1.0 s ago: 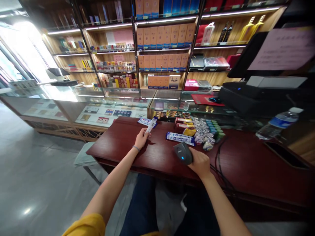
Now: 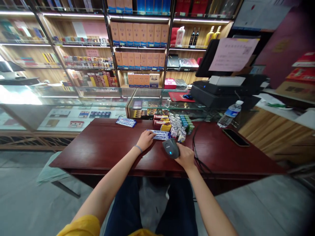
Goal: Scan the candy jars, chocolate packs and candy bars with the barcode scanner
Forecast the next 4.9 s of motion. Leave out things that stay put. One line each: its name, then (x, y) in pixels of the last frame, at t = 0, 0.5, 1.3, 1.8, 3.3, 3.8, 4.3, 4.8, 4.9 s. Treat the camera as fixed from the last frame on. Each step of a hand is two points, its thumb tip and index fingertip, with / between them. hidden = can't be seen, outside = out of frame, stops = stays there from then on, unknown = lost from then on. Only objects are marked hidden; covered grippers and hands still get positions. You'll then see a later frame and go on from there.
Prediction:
gray handheld barcode scanner: (171, 149) (168, 147) (162, 147) (162, 147) (160, 152) (162, 151) (176, 147) stops
blue and white candy bar: hidden hidden (128, 124) (127, 124) (134, 129) (134, 128) (148, 128) (158, 133) (158, 133)
left hand: (152, 138)/(157, 135) (149, 137)/(151, 133) (124, 124)/(129, 120) (124, 124)/(127, 122) (134, 133)/(134, 130) (133, 132)/(134, 129) (142, 132)/(144, 128) (155, 140)/(158, 137) (154, 140)/(158, 137)
right hand: (174, 151)/(175, 143) (172, 150)/(172, 142) (166, 148)/(165, 141) (165, 148)/(166, 142) (163, 153)/(163, 146) (164, 152)/(165, 145) (178, 149)/(180, 141) (180, 150)/(182, 142) (180, 150)/(182, 142)

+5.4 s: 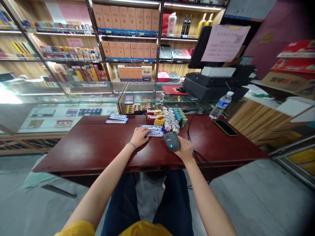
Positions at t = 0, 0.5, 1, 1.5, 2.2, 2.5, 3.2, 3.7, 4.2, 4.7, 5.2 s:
gray handheld barcode scanner: (172, 142) (172, 141) (169, 140) (154, 137) (153, 137) (153, 137) (154, 139) (154, 143) (160, 141) (171, 139) (172, 139)
blue and white candy bar: (116, 121) (116, 121) (116, 121) (116, 121) (117, 125) (117, 125) (132, 123) (132, 123) (130, 123) (148, 125) (153, 127)
left hand: (147, 136)/(151, 133) (148, 137)/(151, 132) (137, 132)/(138, 127) (111, 128)/(113, 123) (114, 126)/(115, 125) (113, 124)/(114, 125) (129, 128)/(130, 126) (128, 128)/(129, 126) (129, 128)/(128, 126) (142, 129)/(142, 126) (148, 129)/(151, 126)
right hand: (174, 144)/(175, 136) (172, 143)/(175, 136) (171, 142)/(172, 135) (157, 139)/(157, 133) (155, 139)/(156, 133) (156, 140)/(156, 133) (157, 141)/(157, 133) (157, 145)/(156, 137) (162, 143)/(162, 136) (173, 141)/(175, 134) (174, 141)/(175, 135)

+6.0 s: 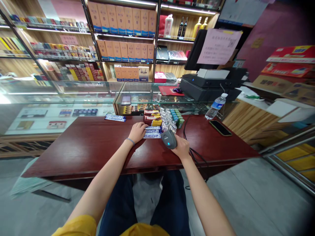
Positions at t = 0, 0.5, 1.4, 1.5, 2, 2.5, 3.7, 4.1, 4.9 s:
gray handheld barcode scanner: (169, 140) (166, 138) (148, 137) (149, 136) (150, 137) (149, 137) (146, 142) (157, 139) (171, 140)
blue and white candy bar: (115, 119) (115, 119) (115, 119) (115, 118) (118, 126) (119, 128) (121, 123) (121, 122) (150, 129)
left hand: (145, 130)/(148, 126) (133, 129)/(136, 124) (112, 124)/(116, 120) (113, 123)/(117, 118) (114, 127)/(118, 126) (115, 128)/(117, 127) (118, 128)/(119, 124) (118, 127)/(118, 124) (144, 133)/(147, 131)
right hand: (171, 142)/(172, 136) (167, 140)/(168, 133) (150, 138)/(150, 132) (151, 137)/(151, 132) (151, 138)/(152, 132) (151, 139)/(152, 134) (149, 143)/(148, 137) (159, 142)/(160, 134) (172, 142)/(175, 136)

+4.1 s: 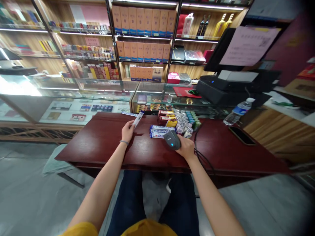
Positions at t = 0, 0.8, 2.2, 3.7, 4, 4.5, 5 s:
gray handheld barcode scanner: (173, 140) (187, 142) (168, 136) (165, 137) (164, 137) (162, 140) (158, 145)
blue and white candy bar: (137, 120) (165, 129) (163, 128) stops
blue and white candy bar: (130, 114) (130, 114) (130, 114) (133, 119) (143, 120) (145, 125) (134, 123)
left hand: (135, 125)/(135, 121) (159, 133)/(161, 131) (131, 128)/(135, 123) (129, 120)/(131, 121) (137, 125)/(139, 124) (140, 129)/(142, 128) (135, 127)/(136, 124)
right hand: (174, 143)/(175, 135) (188, 145)/(191, 139) (171, 140)/(172, 134) (166, 140)/(168, 134) (166, 140)/(168, 134) (163, 143)/(165, 136) (161, 147)/(161, 140)

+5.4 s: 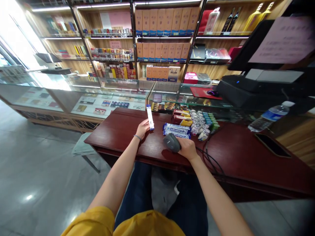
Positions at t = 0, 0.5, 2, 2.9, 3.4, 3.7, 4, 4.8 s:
gray handheld barcode scanner: (172, 143) (177, 141) (200, 143) (200, 142) (200, 142) (201, 142) (200, 142) (199, 141)
blue and white candy bar: (150, 118) (151, 118) (177, 126) stops
left hand: (153, 125)/(152, 119) (152, 123)/(151, 119) (172, 132)/(176, 128) (170, 130)/(174, 125) (160, 124)/(160, 124) (167, 123)/(169, 120) (176, 123)/(181, 117) (172, 115)/(173, 113)
right hand: (175, 144)/(174, 138) (180, 144)/(180, 137) (202, 145)/(205, 140) (201, 145)/(204, 139) stops

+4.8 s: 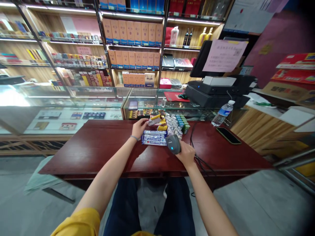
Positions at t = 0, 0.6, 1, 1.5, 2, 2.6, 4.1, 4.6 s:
gray handheld barcode scanner: (173, 144) (155, 144) (154, 147) (155, 147) (157, 146) (159, 145) (169, 143) (168, 143)
yellow and brown chocolate pack: (155, 120) (134, 121) (134, 121) (131, 121) (122, 126) (123, 123) (120, 122) (120, 122)
left hand: (148, 123)/(148, 120) (132, 128)/(131, 124) (131, 128)/(130, 124) (130, 127)/(127, 126) (116, 127)/(118, 126) (118, 125)/(121, 123) (152, 129)/(155, 124) (156, 128)/(160, 126)
right hand: (176, 146)/(177, 141) (159, 148)/(158, 139) (157, 148)/(156, 143) (158, 148)/(157, 142) (160, 147)/(159, 141) (161, 144)/(160, 139) (170, 144)/(171, 138) (169, 145)/(172, 139)

